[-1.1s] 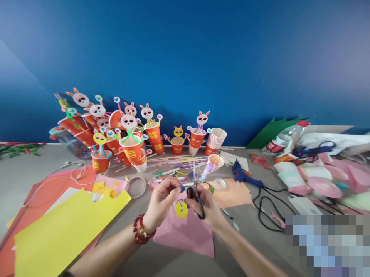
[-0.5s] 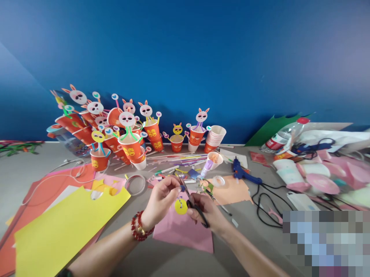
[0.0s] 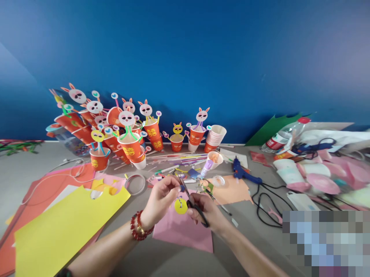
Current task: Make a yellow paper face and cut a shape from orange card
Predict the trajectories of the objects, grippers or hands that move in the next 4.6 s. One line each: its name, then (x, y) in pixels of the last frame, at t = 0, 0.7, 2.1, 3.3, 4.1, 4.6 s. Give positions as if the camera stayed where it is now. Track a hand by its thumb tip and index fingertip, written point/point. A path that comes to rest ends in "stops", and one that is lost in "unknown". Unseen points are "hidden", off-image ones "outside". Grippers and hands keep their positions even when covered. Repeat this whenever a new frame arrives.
black-handled scissors: (191, 200) (193, 201) (203, 190) (212, 207) (215, 218) (209, 220)
small blue paper circle: (183, 188) (183, 188) (189, 194) (187, 192) hidden hidden
left hand: (180, 187)/(179, 191) (181, 186)/(179, 190) (189, 193)/(186, 196) (186, 189)/(182, 192) (170, 221)/(177, 221) (168, 223)/(181, 220)
right hand: (187, 212)/(195, 209) (188, 210)/(199, 208) (189, 194)/(192, 196) (202, 209)/(210, 211) (219, 219)/(217, 210) (221, 220)/(214, 204)

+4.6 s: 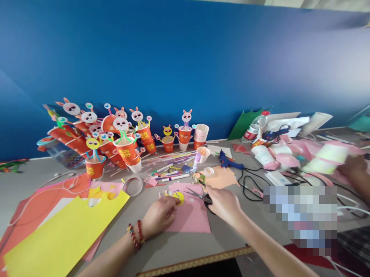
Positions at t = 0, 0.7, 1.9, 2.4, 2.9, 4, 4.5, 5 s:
black-handled scissors: (202, 197) (202, 195) (205, 190) stops
left hand: (169, 213)/(180, 208) (168, 212)/(178, 209) (171, 217)/(181, 214) (170, 213)/(178, 212) (175, 196)/(171, 200) (175, 202)/(174, 202) (175, 201)/(173, 203) (173, 199)/(170, 201)
right hand: (214, 202)/(207, 191) (208, 198)/(207, 195) (186, 193)/(177, 194) (185, 188)/(177, 184) (178, 200)/(180, 201) (182, 200)/(178, 204) (185, 193)/(181, 194) (194, 161)/(196, 160)

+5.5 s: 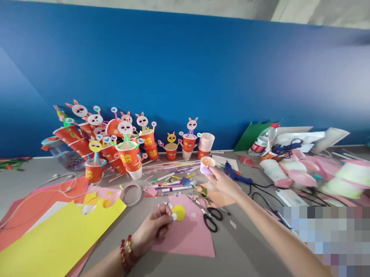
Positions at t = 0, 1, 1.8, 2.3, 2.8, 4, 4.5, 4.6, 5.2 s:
glue stick: (210, 176) (182, 213) (185, 218) stops
small blue paper circle: (175, 216) (171, 208) hidden hidden hidden hidden hidden hidden hidden
left hand: (174, 215)/(170, 216) (168, 209)/(171, 208) (172, 223)/(184, 213) (172, 223)/(184, 213) (173, 225)/(184, 213) (175, 223)/(185, 213) (175, 223)/(185, 214) (175, 223)/(185, 215) (177, 221)/(184, 214)
right hand: (207, 173)/(205, 171) (184, 222)/(174, 201) (187, 225)/(175, 201) stops

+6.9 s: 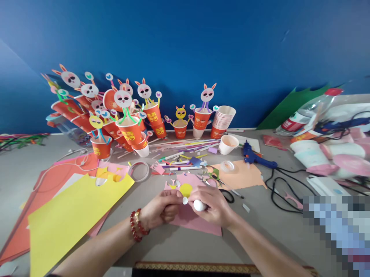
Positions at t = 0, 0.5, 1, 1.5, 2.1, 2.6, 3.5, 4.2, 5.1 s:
glue stick: (199, 205) (205, 182) (191, 177) (188, 178) (188, 178) (188, 177) (194, 175) (180, 204) (188, 196)
small blue paper circle: (185, 200) (192, 186) (185, 188) (184, 188) (184, 188) (184, 188) (182, 189) hidden hidden
small blue paper circle: hidden hidden hidden hidden hidden hidden hidden (169, 201) (176, 191)
left hand: (183, 199)/(178, 201) (181, 202)/(186, 196) (177, 206)/(183, 196) (178, 207)/(183, 196) (179, 207)/(183, 196) (179, 207)/(183, 198) (173, 187)/(183, 190) (155, 173)/(181, 175) (173, 192)/(177, 192)
right hand: (194, 203)/(189, 205) (195, 185)/(198, 188) (186, 186)/(189, 185) (185, 187)/(188, 185) (186, 187)/(188, 186) (186, 187)/(187, 183) (187, 183)/(188, 181) (175, 204)/(172, 201) (180, 199)/(180, 193)

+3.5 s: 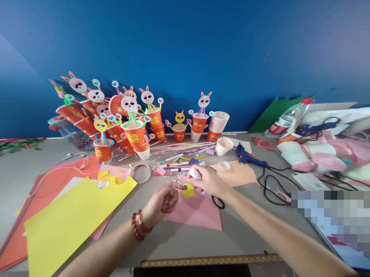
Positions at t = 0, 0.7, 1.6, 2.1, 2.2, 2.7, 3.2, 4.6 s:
glue stick: (195, 174) (183, 202) (190, 194) (190, 196) (189, 197) (190, 197) (192, 199) (192, 200)
small blue paper circle: hidden (173, 199) (180, 188) (186, 193) (185, 193) (186, 194) (191, 194) (191, 195)
left hand: (177, 186)/(185, 189) (159, 172)/(183, 174) (177, 190)/(181, 189) (177, 199)/(188, 193) (177, 198)/(187, 192) (175, 201)/(189, 189) (178, 208)/(193, 195) (178, 206)/(193, 195)
right hand: (189, 181)/(190, 180) (178, 202)/(176, 200) (184, 196)/(183, 191) (184, 200)/(181, 193) (183, 201)/(180, 193) (185, 201)/(180, 190) (187, 204)/(180, 190) (187, 204)/(180, 190)

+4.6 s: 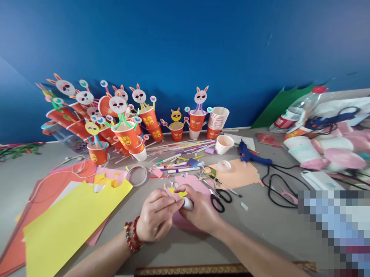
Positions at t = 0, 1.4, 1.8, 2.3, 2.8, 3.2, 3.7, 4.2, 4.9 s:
glue stick: (188, 204) (188, 204) (187, 203) (189, 202) (189, 202) (188, 202) (188, 201) (187, 201) (192, 193)
small blue paper circle: (184, 201) (185, 201) (185, 200) (186, 199) (185, 200) (183, 202) (183, 203) (183, 203) (175, 192)
left hand: (171, 214)/(186, 202) (172, 213)/(187, 202) (172, 211)/(187, 200) (172, 212)/(188, 200) (171, 212)/(187, 201) (173, 206)/(183, 198) (176, 198)/(177, 202) (180, 200)/(178, 205) (172, 193)/(171, 197)
right hand: (183, 208)/(175, 194) (182, 208)/(175, 195) (182, 207)/(175, 192) (183, 206)/(176, 192) (183, 207)/(176, 192) (182, 206)/(175, 192) (182, 205)/(176, 189) (183, 205)/(176, 189) (179, 194)/(183, 196)

